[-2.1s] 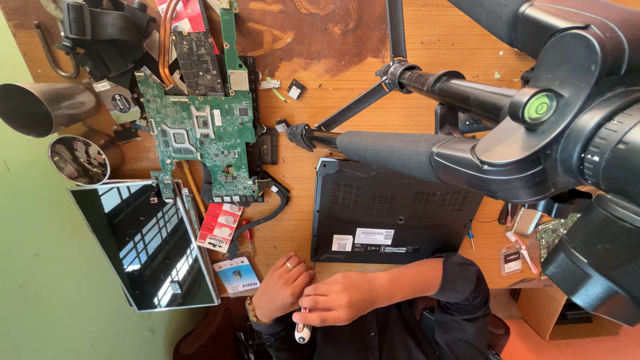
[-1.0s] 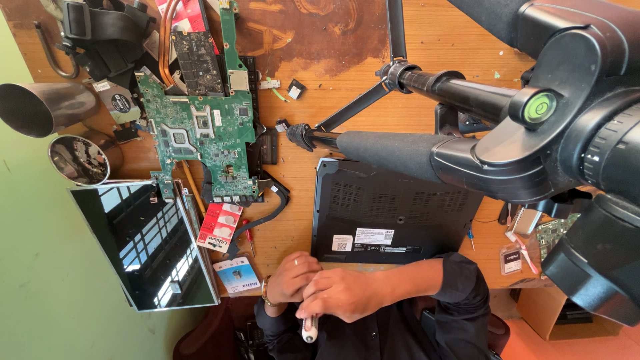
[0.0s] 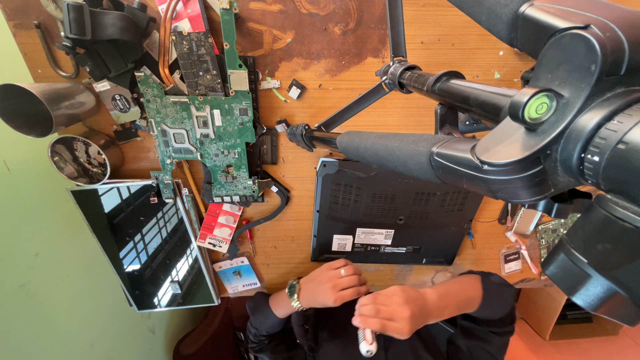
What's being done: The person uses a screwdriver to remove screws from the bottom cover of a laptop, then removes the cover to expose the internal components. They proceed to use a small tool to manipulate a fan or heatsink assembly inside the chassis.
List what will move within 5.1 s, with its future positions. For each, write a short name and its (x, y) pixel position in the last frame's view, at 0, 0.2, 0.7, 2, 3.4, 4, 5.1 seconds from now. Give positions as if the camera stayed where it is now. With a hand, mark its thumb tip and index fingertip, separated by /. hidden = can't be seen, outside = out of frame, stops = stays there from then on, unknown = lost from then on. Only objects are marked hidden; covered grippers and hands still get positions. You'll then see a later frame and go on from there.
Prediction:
red and white screwdriver: (366, 336) (378, 328) (379, 332) (373, 328) (399, 340) (460, 330) (453, 318)
left hand: (355, 294)/(364, 287) (361, 288)/(369, 283) (363, 286)/(370, 283) (368, 285)/(361, 282) (366, 286)/(372, 282) (415, 282)/(420, 278) (420, 284)/(414, 278)
right hand: (363, 327)/(357, 319) (374, 319)/(368, 311) (374, 320)/(364, 316) (369, 317)/(365, 312) (394, 323)/(389, 329) (442, 328)/(449, 317) (433, 320)/(439, 308)

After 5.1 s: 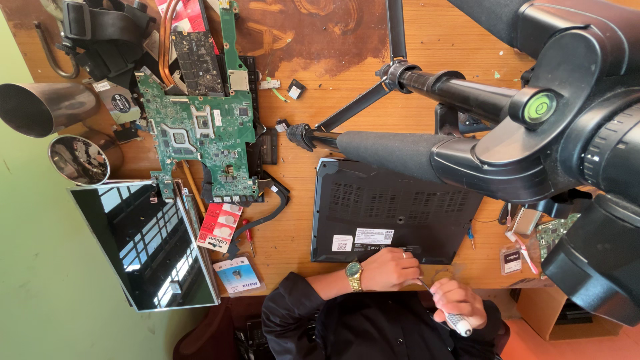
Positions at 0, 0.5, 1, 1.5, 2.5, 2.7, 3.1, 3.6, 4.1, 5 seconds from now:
red and white screwdriver: (453, 318) (447, 324) (446, 318) (446, 313) (493, 337) (494, 331) (494, 331) (497, 323) (504, 323) (526, 319)
left hand: (420, 285)/(414, 278) (418, 290)/(416, 280) (419, 289)/(421, 280) (415, 282)/(421, 282) (456, 295)/(459, 292) (459, 289)/(460, 286) (453, 287)/(462, 286) (464, 288)/(460, 283) (465, 290)/(463, 283) (482, 266)/(488, 263)
right hand: (433, 320)/(439, 308) (435, 322)/(448, 311) (436, 318)/(447, 306) (440, 313)/(450, 301) (473, 328)/(487, 322) (476, 321)/(491, 315) (484, 323)/(496, 320) (493, 319)/(501, 311) (480, 318)/(502, 308) (515, 303)/(527, 298)

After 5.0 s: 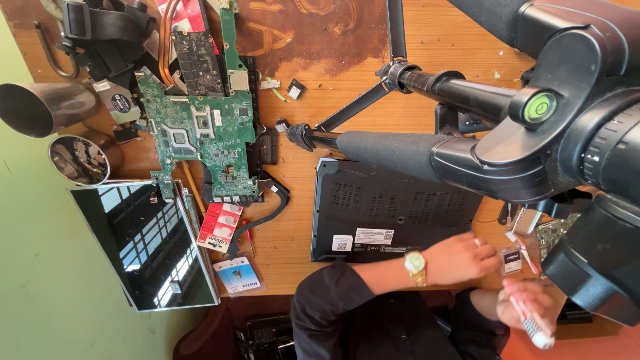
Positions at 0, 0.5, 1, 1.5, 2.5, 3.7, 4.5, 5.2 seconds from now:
red and white screwdriver: (527, 319) (535, 277) (535, 268) (538, 274) (549, 310) (449, 271) (423, 281) (439, 272)
left hand: (482, 266)/(489, 263) (478, 239)/(492, 232) (474, 242)/(492, 233) (483, 240)/(493, 234) (484, 258)/(480, 247) (408, 236)/(412, 231) (399, 243)/(413, 243) (408, 249)/(412, 235)
right hand: (515, 303)/(528, 298) (527, 270)/(537, 260) (524, 269)/(544, 258) (521, 272)/(529, 257) (526, 300)/(529, 284) (431, 273)/(445, 258) (422, 275)/(431, 264) (421, 271)/(432, 255)

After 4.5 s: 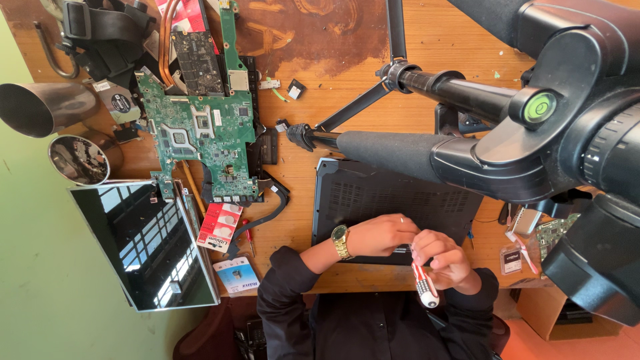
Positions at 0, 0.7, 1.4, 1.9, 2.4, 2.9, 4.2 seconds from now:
red and white screwdriver: (423, 282) (439, 273) (439, 272) (448, 275) (422, 306) (397, 260) (381, 257)
left hand: (398, 244)/(413, 244) (408, 250)/(412, 236) (414, 241)/(406, 236) (414, 238)/(409, 231) (390, 248)/(397, 243) (366, 223)/(371, 218) (363, 219)/(359, 217)
right hand: (422, 276)/(431, 265) (421, 272)/(432, 256) (420, 273)/(423, 256) (417, 268)/(426, 258) (411, 295)/(418, 291) (381, 251)/(385, 246) (363, 239)/(370, 232)

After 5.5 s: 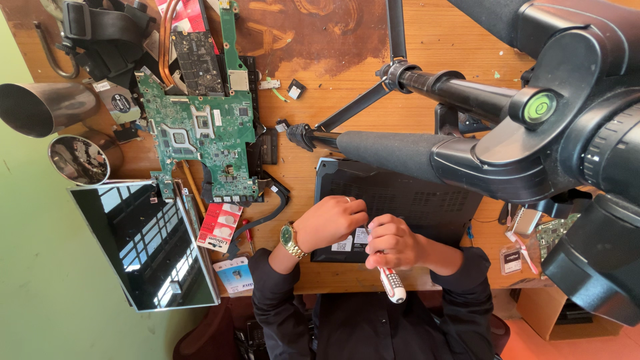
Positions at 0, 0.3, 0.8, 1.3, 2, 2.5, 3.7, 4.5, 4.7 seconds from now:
red and white screwdriver: (390, 280) (380, 250) (395, 257) (400, 259) (572, 218) hidden hidden hidden hidden
black laptop with bottom cover: (392, 208) (392, 208) (392, 208) (392, 208) (392, 208) (392, 208) (402, 222) (399, 217) (395, 215)
left hand: (354, 228)/(356, 224) (361, 220)/(360, 216) (359, 220)/(360, 219) (363, 221)/(360, 218) (358, 205)/(367, 176) (399, 191)/(403, 175) (445, 178)/(444, 173) (423, 163)/(420, 161) (417, 157)/(412, 159)
right hand: (368, 269)/(368, 260) (370, 256)/(380, 243) (376, 250)/(392, 239) (370, 248)/(372, 237) (564, 224)/(561, 224) (509, 205)/(521, 198) (442, 159)/(457, 142) (429, 162)/(455, 141) (426, 159)/(453, 139)

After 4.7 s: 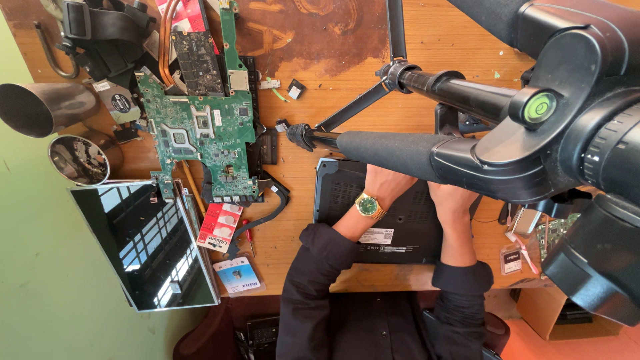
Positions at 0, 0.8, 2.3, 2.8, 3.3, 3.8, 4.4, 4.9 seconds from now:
black laptop with bottom cover: (392, 213) (392, 213) (391, 212) (391, 212) (401, 219) (402, 223) (402, 230) (405, 234)
left hand: (416, 157)/(410, 158) (390, 158)/(383, 155) (358, 153)/(349, 154) (359, 155)/(350, 151) (426, 173)/(431, 160) (460, 176)/(461, 147) (463, 189)/(462, 179) (488, 193)/(501, 176)
right hand: (425, 159)/(452, 138) (419, 160)/(428, 154) (371, 154)/(379, 147) (444, 161)/(455, 144) (456, 169)/(467, 157) (470, 171)/(478, 164) (454, 214)/(475, 198) (458, 212)/(477, 184)

